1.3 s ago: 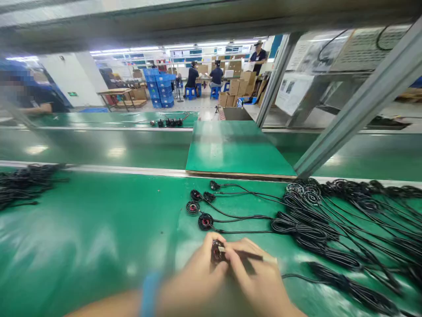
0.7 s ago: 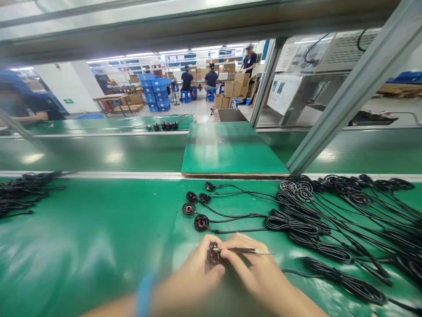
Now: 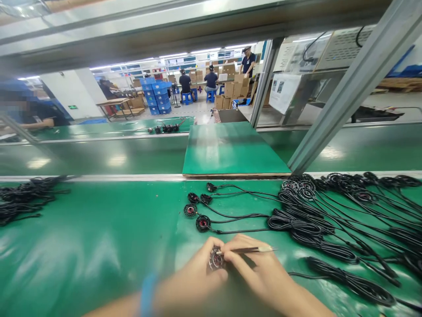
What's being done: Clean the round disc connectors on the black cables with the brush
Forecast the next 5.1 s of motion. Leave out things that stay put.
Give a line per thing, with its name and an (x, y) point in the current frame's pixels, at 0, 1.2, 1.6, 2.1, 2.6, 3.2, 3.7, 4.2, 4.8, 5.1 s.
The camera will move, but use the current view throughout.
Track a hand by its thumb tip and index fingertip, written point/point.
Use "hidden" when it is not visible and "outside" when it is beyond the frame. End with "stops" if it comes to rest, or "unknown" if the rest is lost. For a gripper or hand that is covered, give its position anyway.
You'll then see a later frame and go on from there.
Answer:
thin black brush with pale tips: (244, 250) (262, 228) (254, 237) (202, 265) hidden hidden hidden hidden hidden hidden
black cable with round disc connector: (216, 259) (217, 263) (219, 271) hidden hidden hidden hidden hidden hidden hidden
black cable with round disc connector: (203, 224) (203, 224) (203, 224) (202, 224) (206, 235) (213, 247) (215, 251) (214, 253) (211, 245) (211, 246)
left hand: (231, 271)/(228, 258) (228, 282)/(228, 257) (233, 293)/(230, 275) (198, 227)/(201, 214) (210, 247)/(214, 221) (209, 245)/(217, 234) (211, 249)/(221, 237) (213, 253)/(223, 245) (210, 235)/(215, 235) (209, 236)/(215, 235)
right hand: (226, 251)/(220, 257) (247, 229)/(242, 235) (244, 237)/(245, 253) (227, 242)/(226, 238) (234, 255)/(231, 255) (233, 269)/(217, 253) (231, 274)/(215, 250) (224, 277)/(213, 261) (233, 262)/(227, 261) (236, 260)/(227, 255)

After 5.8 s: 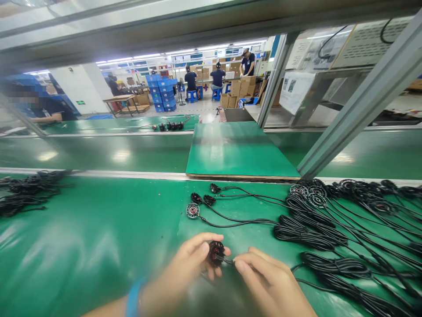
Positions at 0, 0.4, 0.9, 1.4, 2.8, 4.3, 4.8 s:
black cable with round disc connector: (216, 253) (217, 254) (216, 254) (216, 259) (217, 258) (217, 261) (214, 261)
left hand: (212, 242)/(222, 240) (213, 246)/(224, 241) (213, 241)/(223, 240) (216, 241)/(226, 247) (212, 248)/(223, 241) (221, 268)/(224, 254) (220, 264)/(223, 253)
right hand: (238, 262)/(234, 275) (238, 268)/(245, 293) (237, 268)/(233, 277) (245, 270)/(232, 259) (236, 276)/(228, 270) (233, 280)/(235, 300) (228, 281)/(228, 295)

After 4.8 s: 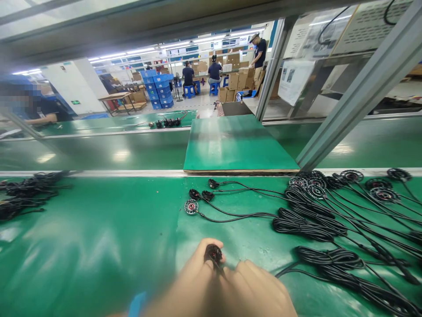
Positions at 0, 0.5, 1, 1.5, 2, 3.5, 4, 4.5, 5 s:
black cable with round disc connector: (213, 255) (213, 256) (215, 257) (214, 259) (218, 260) (214, 259) (213, 261) (212, 266) (214, 261)
left hand: (218, 259)/(222, 248) (220, 257)/(222, 250) (214, 257)/(222, 249) (221, 259)/(225, 265) (224, 270)/(229, 254) (224, 267)/(225, 256) (224, 266)/(223, 257) (217, 269)/(221, 267) (218, 267)/(226, 262)
right hand: (227, 274)/(228, 288) (226, 276)/(227, 285) (228, 276)/(231, 289) (228, 278)/(230, 289) (238, 276)/(242, 297) (228, 272)/(228, 279) (229, 273)/(232, 281) unknown

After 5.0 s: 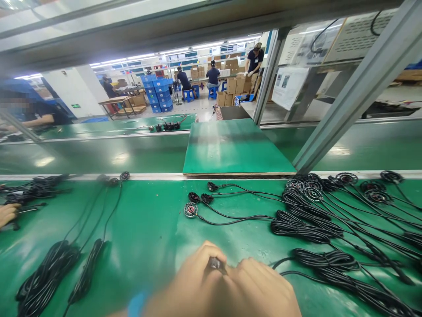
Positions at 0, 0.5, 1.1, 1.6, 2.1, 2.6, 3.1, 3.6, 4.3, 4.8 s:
thin black brush with pale tips: hidden hidden hidden hidden (249, 232) (255, 269) (245, 277) (230, 270) (237, 267) (247, 262)
black cable with round disc connector: (214, 264) (215, 264) (217, 272) (222, 262) (217, 254) (215, 256) (215, 255) (213, 259) stops
left hand: (218, 269)/(225, 265) (221, 270)/(223, 272) (224, 278)/(226, 283) (229, 282)/(227, 248) (218, 256)/(222, 238) (225, 268)/(224, 247) (224, 265)/(222, 245) (229, 276)/(226, 258) (228, 275)/(226, 258) (228, 271)/(226, 259)
right hand: (231, 272)/(233, 287) (229, 275)/(229, 282) (229, 279)/(225, 282) (248, 277)/(243, 289) (256, 246)/(255, 253) (239, 263)/(232, 263) (234, 267)/(223, 262) (225, 265)/(218, 272) (227, 265)/(221, 272) (233, 262)/(223, 263)

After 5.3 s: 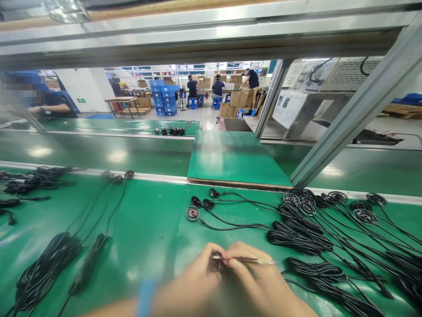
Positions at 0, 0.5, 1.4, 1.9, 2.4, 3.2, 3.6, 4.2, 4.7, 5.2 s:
thin black brush with pale tips: (244, 260) (234, 267) (244, 268) (239, 243) (236, 227) (248, 247) (246, 260) (236, 262) (242, 261) (240, 258)
left hand: (227, 273)/(227, 262) (229, 275)/(227, 261) (229, 284)/(226, 267) (225, 276)/(226, 264) (213, 279)/(224, 260) (216, 273)/(221, 254) (222, 274)/(225, 261) (223, 271)/(224, 263) stops
right hand: (232, 259)/(224, 264) (228, 267)/(221, 271) (233, 269)/(224, 271) (227, 259)/(229, 279) (245, 228)/(241, 230) (236, 248)/(235, 253) (229, 259)/(226, 262) (220, 260)/(217, 269) (225, 259)/(220, 263) (224, 256)/(220, 263)

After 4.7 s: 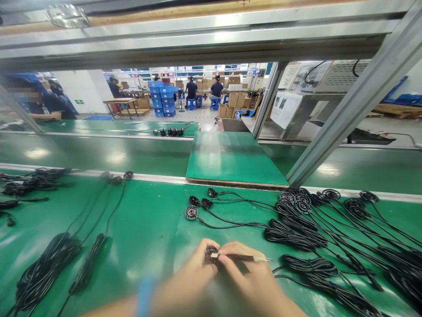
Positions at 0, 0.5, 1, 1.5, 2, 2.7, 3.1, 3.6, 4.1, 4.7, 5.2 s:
thin black brush with pale tips: (239, 257) (237, 254) (234, 253) (240, 259) (236, 247) (222, 258) stops
black cable with round disc connector: (191, 212) (191, 212) (191, 212) (191, 212) (191, 212) (193, 212) (190, 215) (203, 231) (213, 244) (216, 256) (218, 259)
left hand: (220, 267)/(220, 255) (222, 268)/(221, 258) (221, 267)/(221, 255) (222, 264)/(219, 252) (220, 270)/(221, 256) (190, 216)/(192, 206) (194, 220)/(195, 208) (212, 243)/(208, 221) (218, 258)/(213, 231) (218, 260)/(227, 245) (225, 270)/(233, 252)
right hand: (223, 256)/(218, 261) (222, 254)/(218, 261) (219, 253)/(216, 261) (222, 255)/(218, 264) (223, 247)/(222, 260) (257, 226)/(256, 227) (276, 241)/(275, 235) (293, 258)/(276, 243) (225, 266)/(222, 258) (229, 269)/(222, 257) (225, 269)/(224, 263)

